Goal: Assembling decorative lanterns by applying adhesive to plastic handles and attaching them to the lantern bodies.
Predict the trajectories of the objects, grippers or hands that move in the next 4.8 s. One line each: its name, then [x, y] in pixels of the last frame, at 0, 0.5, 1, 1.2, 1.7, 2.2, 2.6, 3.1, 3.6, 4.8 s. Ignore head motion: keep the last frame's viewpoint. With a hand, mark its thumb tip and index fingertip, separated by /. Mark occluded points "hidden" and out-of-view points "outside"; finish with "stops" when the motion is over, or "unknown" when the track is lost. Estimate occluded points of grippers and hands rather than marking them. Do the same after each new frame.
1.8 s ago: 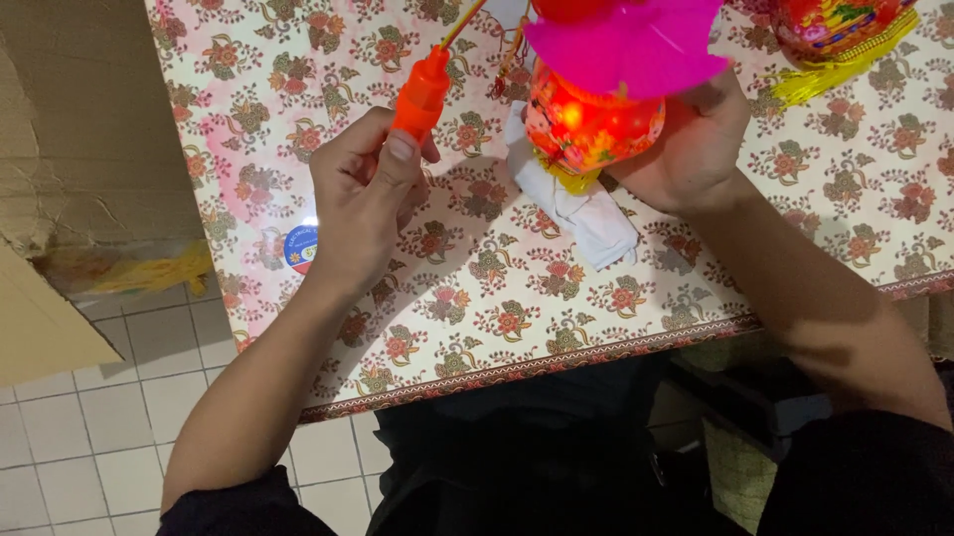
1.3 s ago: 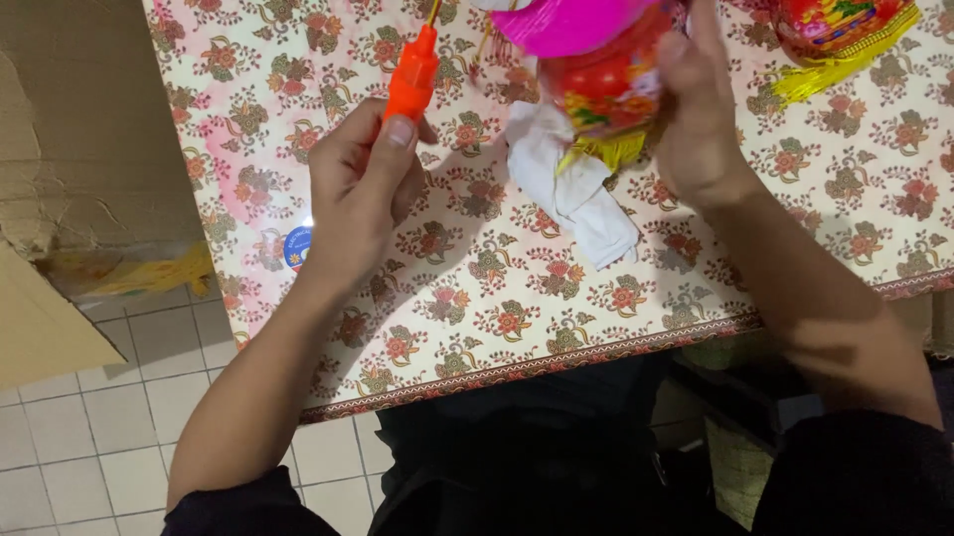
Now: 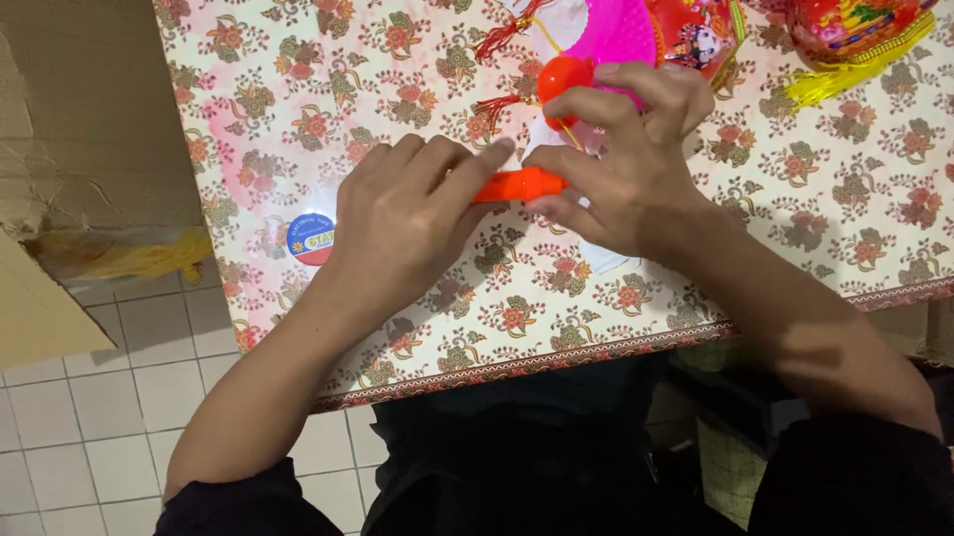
orange handle cap on a cord: [543, 183] [547, 183] [555, 166] [559, 164] [556, 167] [552, 170] [546, 168] [543, 174] [537, 177] [514, 160]
left hand: [502, 181]/[497, 156] [510, 205]/[480, 191] [506, 174]/[483, 163] [507, 186]/[481, 157] [511, 183]/[486, 160] [514, 210]/[489, 160] [502, 186]/[484, 165] [517, 209]/[500, 165] [523, 227]/[496, 172] [491, 187]/[509, 195]
right hand: [533, 205]/[541, 161] [527, 204]/[553, 174] [549, 192]/[560, 151] [547, 184]/[556, 144] [547, 184]/[556, 156] [548, 185]/[548, 158] [543, 176]/[541, 156] [540, 145]/[537, 159] [514, 183]/[520, 163] [503, 206]/[501, 174]

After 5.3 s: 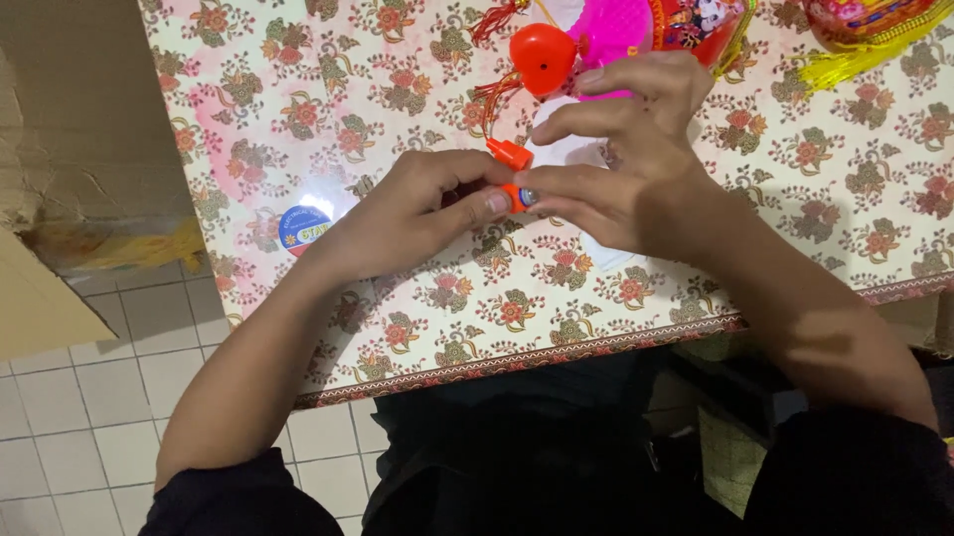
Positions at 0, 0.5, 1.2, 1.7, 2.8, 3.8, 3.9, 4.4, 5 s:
orange plastic handle tube: [504, 197] [483, 162] [483, 183] [433, 180] [444, 155] [431, 147] [434, 152] [426, 162] [427, 176]
orange handle cap on a cord: [510, 153] [510, 153] [510, 153] [510, 153] [510, 153] [482, 137] [486, 131] [450, 168] [466, 179]
blue and white AA battery: [528, 195] [598, 203] hidden hidden [589, 185] [589, 185] [589, 185] hidden hidden
left hand: [506, 196]/[528, 195] [488, 159]/[506, 164] [518, 195]/[524, 160] [522, 172]/[517, 193] [473, 150]/[467, 118] [466, 165]/[457, 123] [466, 169]/[454, 121] [474, 177]/[459, 131] [471, 182]/[465, 176]
right hand: [519, 208]/[516, 186] [609, 171]/[605, 171] [557, 189]/[549, 158] [538, 213]/[523, 173] [608, 132]/[614, 133] [480, 136]/[505, 91] [497, 113]/[511, 86] [465, 172]/[480, 124] [476, 174]/[480, 144]

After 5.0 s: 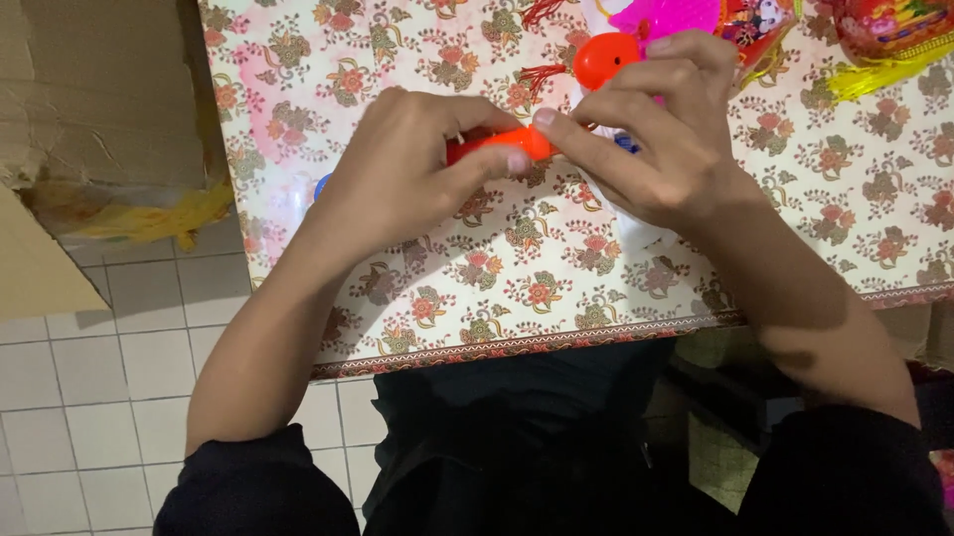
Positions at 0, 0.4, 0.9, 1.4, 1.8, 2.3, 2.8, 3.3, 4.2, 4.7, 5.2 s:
orange plastic handle tube: [480, 147] [486, 141] [494, 131] [496, 128] [497, 135] [505, 133] [503, 134] [508, 132] [505, 154] [515, 152] [520, 107]
orange handle cap on a cord: [541, 141] [557, 139] [572, 126] [581, 120] [580, 121] [587, 118] [583, 124] [589, 128] [587, 143] [587, 143] [581, 80]
left hand: [525, 155]/[516, 151] [547, 172]/[480, 141] [544, 149]/[504, 105] [537, 142]/[494, 115] [535, 136]/[508, 117] [550, 154]/[518, 107] [558, 163]/[505, 108] [547, 142]/[511, 119] [509, 153]/[514, 137] [555, 169]/[532, 138] [535, 121]/[539, 63]
right hand: [531, 148]/[539, 117] [539, 158]/[545, 112] [550, 138]/[555, 101] [557, 127]/[566, 99] [560, 123]/[568, 96] [568, 143]/[576, 96] [562, 149]/[575, 108] [579, 148]/[578, 110] [579, 156]/[583, 129] [572, 138]/[583, 128] [743, 39]/[751, 73]

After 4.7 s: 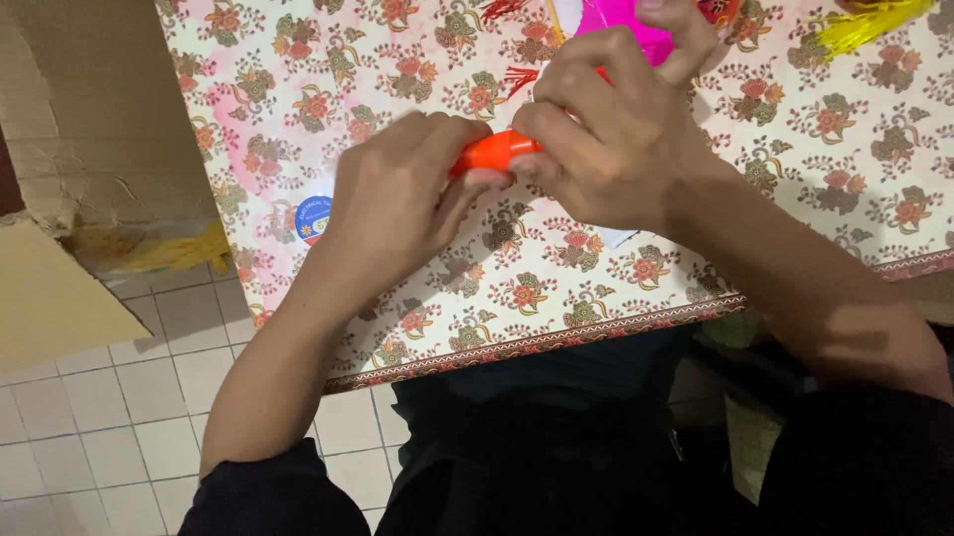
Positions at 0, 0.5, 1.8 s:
red lantern with pink top and yellow tassel: [648, 21] [648, 21] [781, 13]
orange plastic handle tube: [465, 158] [458, 114] [450, 151]
orange handle cap on a cord: [519, 146] [499, 85] [448, 48]
left hand: [506, 172]/[484, 141] [470, 128]/[474, 66] [463, 112]/[462, 64]
right hand: [515, 139]/[533, 125] [700, 4]/[714, 40] [738, 6]/outside

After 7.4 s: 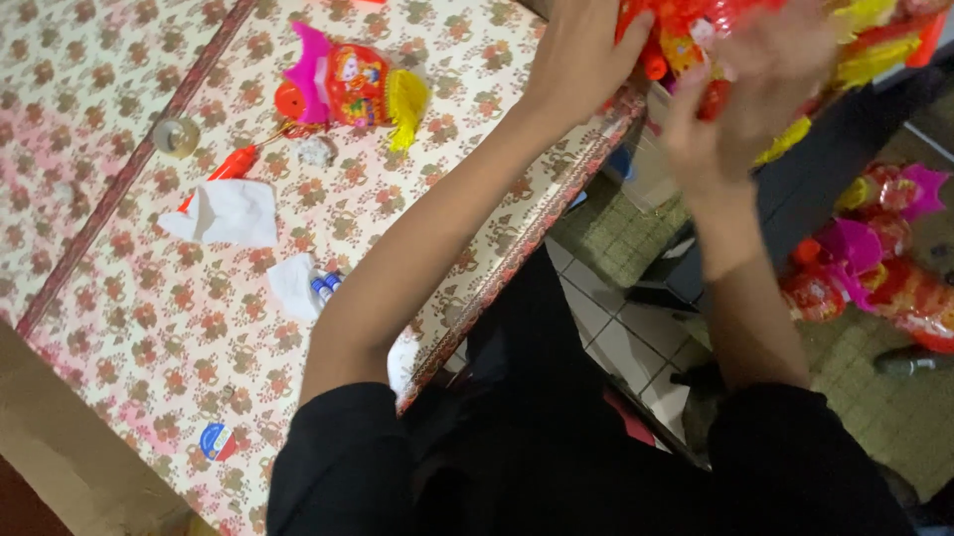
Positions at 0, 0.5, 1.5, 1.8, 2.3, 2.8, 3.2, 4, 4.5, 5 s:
red lantern with pink top and yellow tassel: [352, 85] [371, 122] [341, 128] [298, 148] [287, 131] [232, 148] [176, 165] stops
orange plastic handle tube: [209, 183] [209, 183] [260, 253] [229, 237] [197, 226] [208, 249] [202, 251] [195, 241] [201, 249] [214, 254]
orange handle cap on a cord: [241, 158] [241, 158] [289, 221] [266, 208] [227, 198] [245, 214] [261, 217] [233, 211] [232, 216] [230, 222]
white tissue sheet: [227, 213] [227, 213] [279, 303] [157, 262] [86, 300] [83, 286] stops
left hand: [644, 7]/outside [341, 153]/[340, 148] [277, 253]/[288, 248] [232, 226]/[228, 227] [177, 234]/[172, 206] [270, 222]/[222, 214] [273, 238]/[231, 225] [251, 251]/[217, 227] [264, 246]/[229, 242] [282, 262]/[248, 244]
right hand: [713, 52]/[719, 27] [390, 155]/[375, 86] [374, 110]/[359, 104] [319, 157]/[298, 94] [294, 133]/[283, 77] unknown

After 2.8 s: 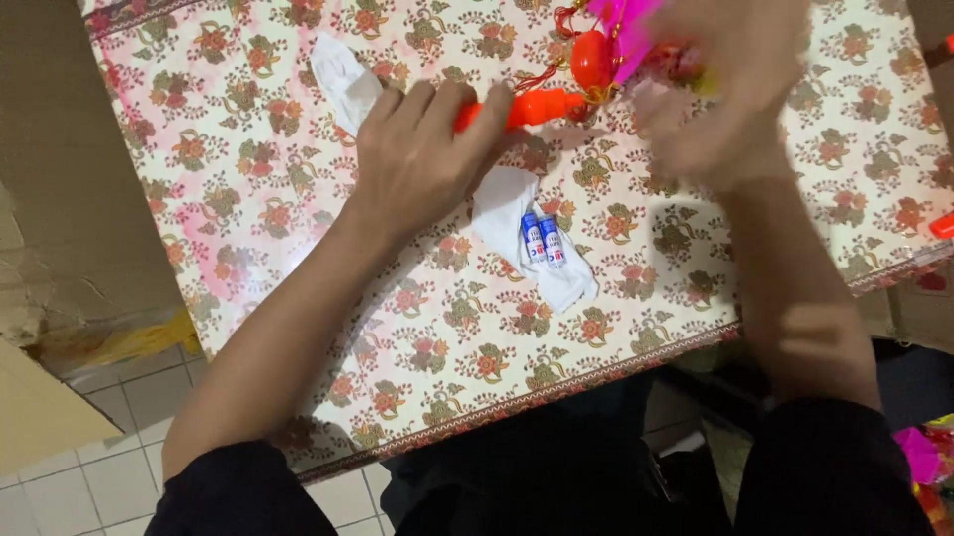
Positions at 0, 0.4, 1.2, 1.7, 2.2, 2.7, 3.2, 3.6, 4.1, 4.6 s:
red lantern with pink top and yellow tassel: [649, 19] outside stops
orange plastic handle tube: [480, 116] [500, 120] [516, 107] [508, 119] [507, 134] [506, 128] [520, 124] [491, 145] [507, 149] [514, 156]
orange handle cap on a cord: [558, 104] [565, 120] [583, 99] [582, 106] [575, 113] [564, 109] [557, 105] [550, 113] [539, 143] [544, 136]
left hand: [535, 123]/[505, 78] [541, 149]/[518, 103] [520, 151]/[502, 93] [535, 154]/[496, 120] [536, 185]/[502, 134] [535, 173]/[513, 112] [504, 125]/[537, 129] [513, 154]/[527, 132] [515, 147]/[528, 131] [513, 169]/[534, 151]

